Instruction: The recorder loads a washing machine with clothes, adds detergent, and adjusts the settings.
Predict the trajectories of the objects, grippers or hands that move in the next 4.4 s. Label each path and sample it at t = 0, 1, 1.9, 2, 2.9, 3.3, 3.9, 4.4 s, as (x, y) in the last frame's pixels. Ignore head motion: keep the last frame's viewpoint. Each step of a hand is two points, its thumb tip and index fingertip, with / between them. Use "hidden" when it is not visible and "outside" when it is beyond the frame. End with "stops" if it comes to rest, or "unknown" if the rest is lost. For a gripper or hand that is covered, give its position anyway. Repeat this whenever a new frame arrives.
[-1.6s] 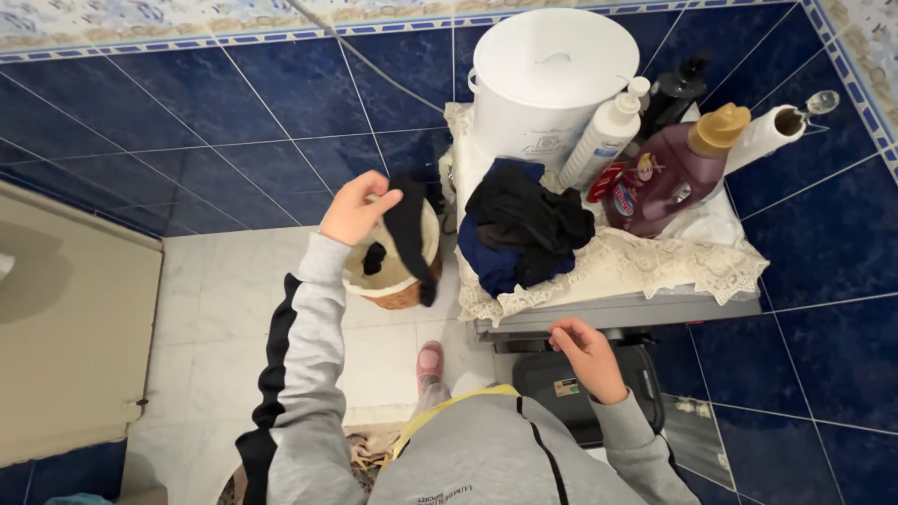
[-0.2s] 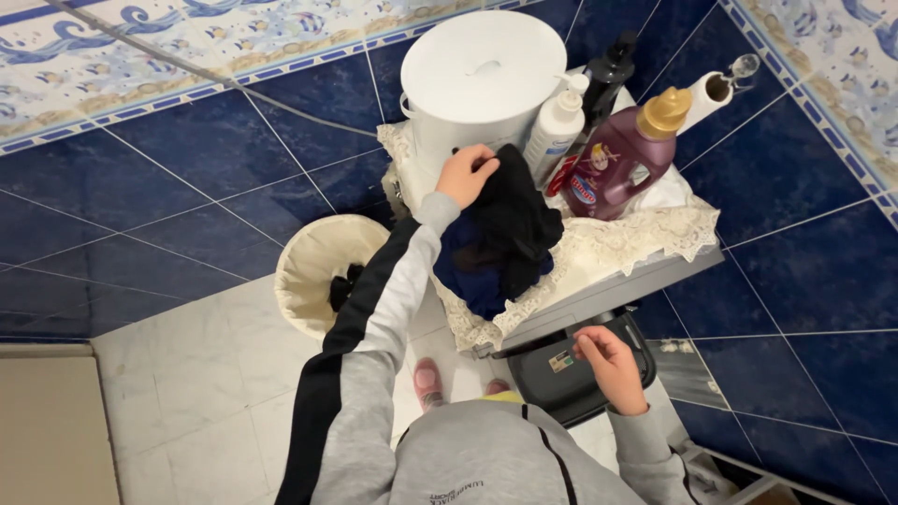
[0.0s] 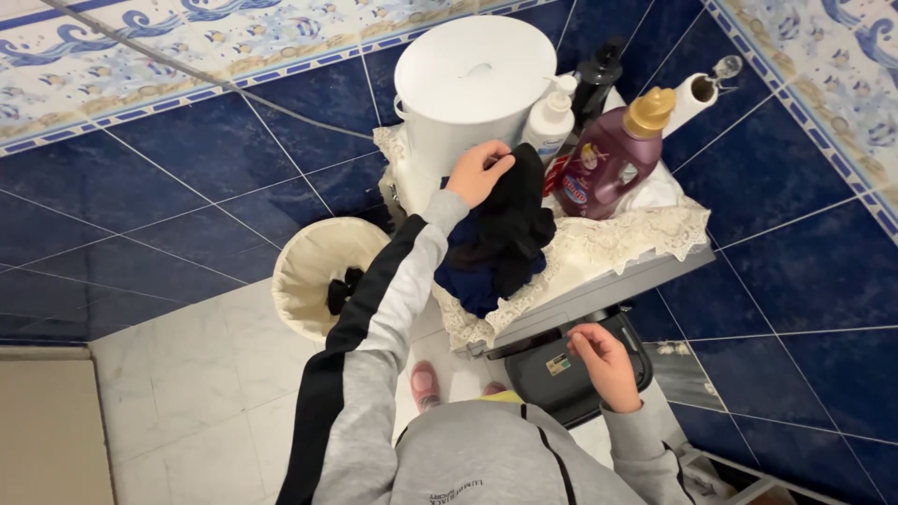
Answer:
black sock: (516, 182) (429, 287) hidden hidden hidden hidden hidden hidden
black sock: hidden (499, 220) (517, 223) (527, 222) (478, 286) (358, 339) (285, 282) hidden
grey-blue sock: hidden hidden hidden hidden hidden (482, 223) (482, 223) (503, 219)
left hand: (511, 160)/(508, 157) (391, 251)/(395, 248) (497, 233)/(495, 215) (513, 211)/(512, 198) (420, 225)/(424, 208) (273, 340)/(273, 335) (336, 287)/(327, 285) (381, 337)/(379, 332)
right hand: (577, 338)/(570, 335) (544, 350)/(539, 345) (559, 359)/(557, 353) (575, 364)/(572, 359) (495, 336)/(484, 314) (488, 351)/(487, 351) (510, 289)/(512, 283) (504, 246)/(507, 235)

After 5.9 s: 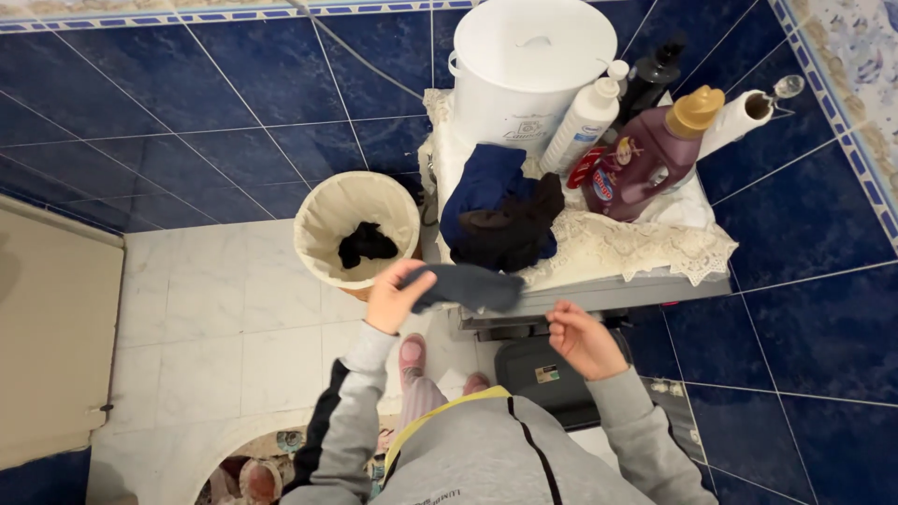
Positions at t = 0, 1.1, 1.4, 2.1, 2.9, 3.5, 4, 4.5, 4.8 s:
black sock: (498, 248) (479, 213) (440, 184) (341, 199) hidden hidden hidden hidden hidden
dark brown sock: (522, 215) (522, 215) (522, 215) (522, 215) (514, 225) (435, 275) (341, 200) hidden hidden
navy blue garment: (485, 192) (485, 192) (485, 192) (485, 192) (485, 192) (485, 192) (485, 192) (480, 206) (461, 199)
left hand: (431, 279)/(428, 272) (449, 202)/(453, 203) (408, 151)/(435, 152) (304, 181)/(308, 179) (405, 273)/(411, 270) (440, 306)/(432, 256) (359, 227)/(331, 195) (434, 279)/(427, 253) (439, 246)/(461, 250)
right hand: (561, 313)/(562, 311) (530, 298)/(526, 295) (538, 291)/(534, 289) (533, 320)/(526, 320) (518, 243)/(522, 213) (440, 294)/(444, 254) (504, 268)/(525, 240) (509, 231)/(517, 217) (505, 262)/(503, 220)

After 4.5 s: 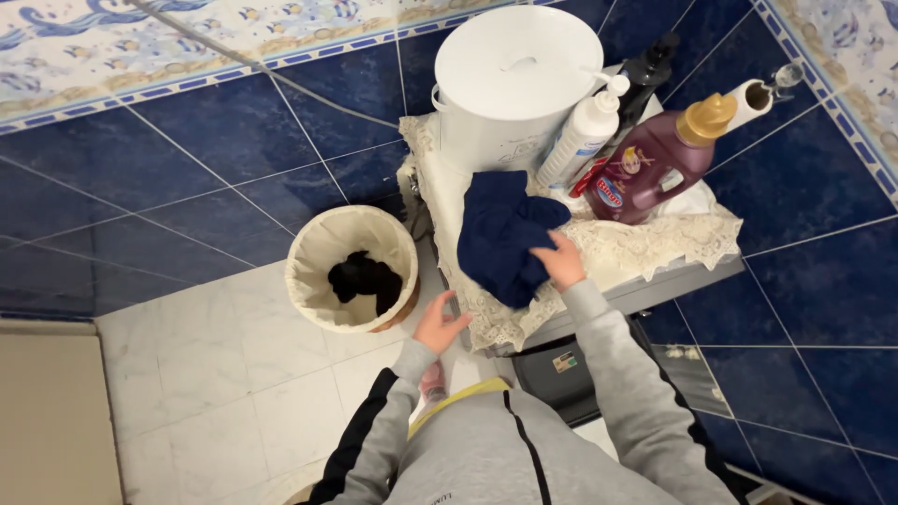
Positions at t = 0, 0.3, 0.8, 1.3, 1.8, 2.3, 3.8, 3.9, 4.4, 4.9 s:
navy blue garment: (505, 238) (523, 262) (506, 383) (434, 430) (398, 410) (350, 374) outside outside outside (454, 449)
dark brown sock: hidden (483, 192) (483, 192) (483, 192) (477, 191) (314, 270) hidden hidden hidden hidden
left hand: (469, 318)/(452, 291) (478, 291)/(494, 286) (446, 375)/(454, 361) (408, 447)/(418, 412) (413, 416)/(401, 399) (396, 383)/(385, 370) outside outside outside/(404, 477) (403, 403)/(414, 386)
right hand: (530, 250)/(533, 234) (561, 303)/(545, 257) (604, 462)/(578, 434) (507, 257)/(503, 250) (470, 208)/(474, 179) (396, 270)/(389, 260) (489, 412)/(468, 397) (473, 437)/(453, 427) (473, 460)/(455, 446) (521, 403)/(508, 394)

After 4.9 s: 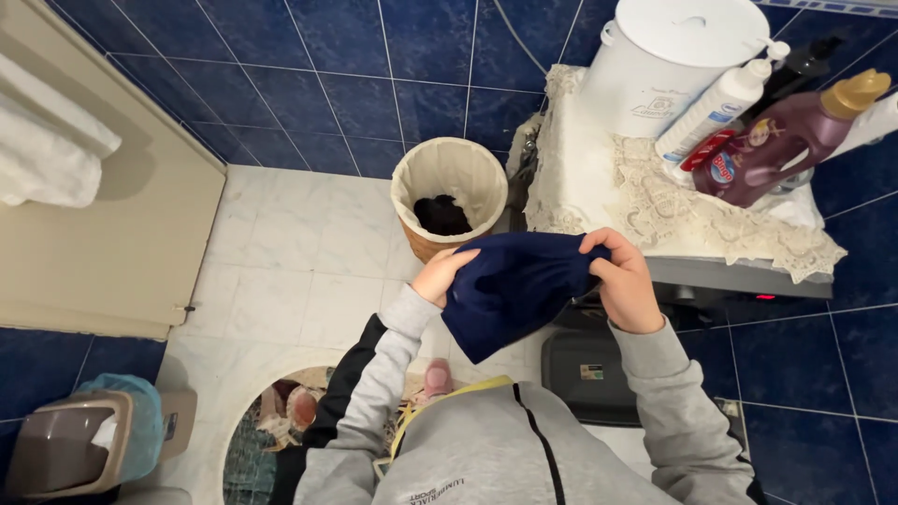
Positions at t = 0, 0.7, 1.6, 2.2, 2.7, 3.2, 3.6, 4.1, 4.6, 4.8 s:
navy blue garment: (512, 288) (462, 295) (519, 304) (521, 309) (535, 308) (575, 329) (550, 304) (537, 317) (581, 309) (598, 332)
left hand: (475, 252)/(488, 247) (464, 252)/(486, 249) (484, 287)/(476, 247) (515, 245)/(521, 240) (501, 251)/(499, 263) (569, 327)/(558, 313) (529, 280)/(536, 274) (481, 281)/(471, 283) (589, 343)/(576, 338) (621, 373)/(612, 348)
right hand: (589, 270)/(584, 252) (468, 317)/(465, 310) (551, 273)/(548, 278) (623, 304)/(626, 292) (574, 307)/(561, 288) (591, 284)/(575, 267) (583, 304)/(589, 291) (613, 274)/(591, 265) (646, 307)/(627, 303) (679, 357)/(660, 346)

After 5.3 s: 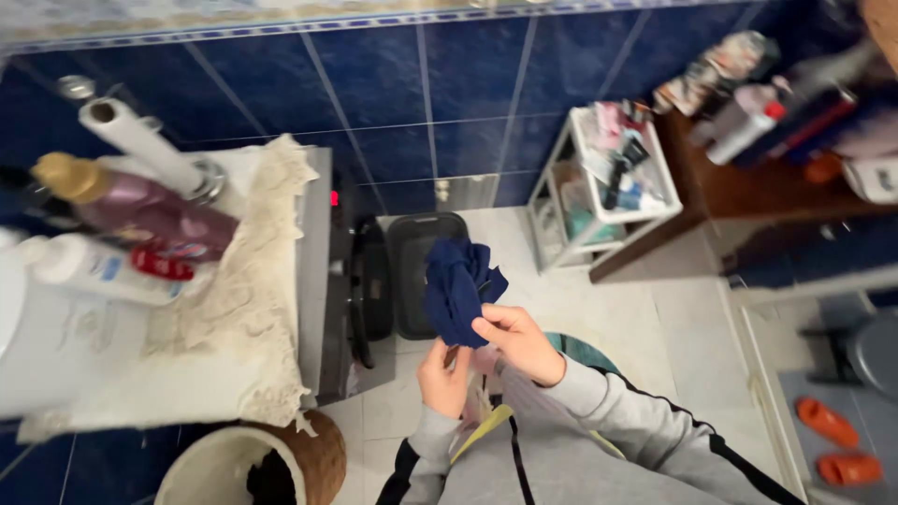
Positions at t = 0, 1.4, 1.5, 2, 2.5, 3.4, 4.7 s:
navy blue garment: (459, 288) (548, 236) (550, 243) (512, 296) (482, 295) (540, 247) (540, 227)
left hand: (466, 345)/(459, 333) (485, 218)/(487, 225) (500, 211)/(505, 215) (440, 256)/(453, 258) (429, 289)/(440, 282) (455, 311)/(465, 313) (542, 291)/(528, 285)
right hand: (474, 324)/(459, 323) (582, 228)/(575, 206) (565, 242)/(551, 209) (522, 242)/(511, 240) (498, 315)/(468, 288) (559, 215)/(536, 197) (576, 202)/(551, 172)

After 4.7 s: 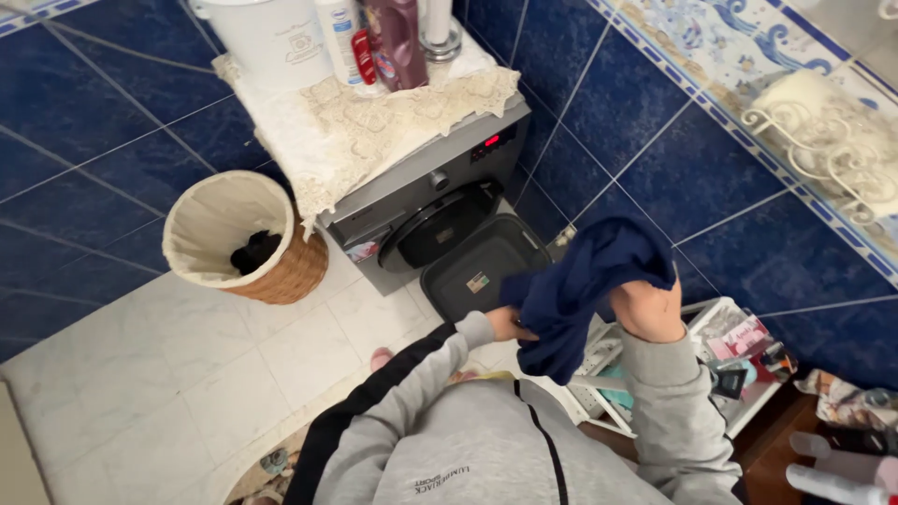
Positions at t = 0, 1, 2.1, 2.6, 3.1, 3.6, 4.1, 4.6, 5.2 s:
navy blue garment: (582, 285) (494, 286) (510, 329) (392, 279) (169, 129) (228, 182) (260, 182) hidden hidden
left hand: (534, 340)/(531, 328) (494, 290)/(485, 279) (513, 292)/(518, 279) (271, 287)/(279, 274) (112, 106)/(129, 98) (188, 167)/(189, 171) (319, 197)/(315, 188) (515, 274)/(519, 270) (654, 357)/(659, 362)
right hand: (615, 271)/(626, 232) (538, 260)/(529, 254) (509, 317)/(523, 303) (506, 242)/(503, 241) (457, 232)/(456, 229) (427, 232)/(428, 227) (428, 258)/(432, 257) (558, 335)/(566, 335) (747, 473)/(736, 455)

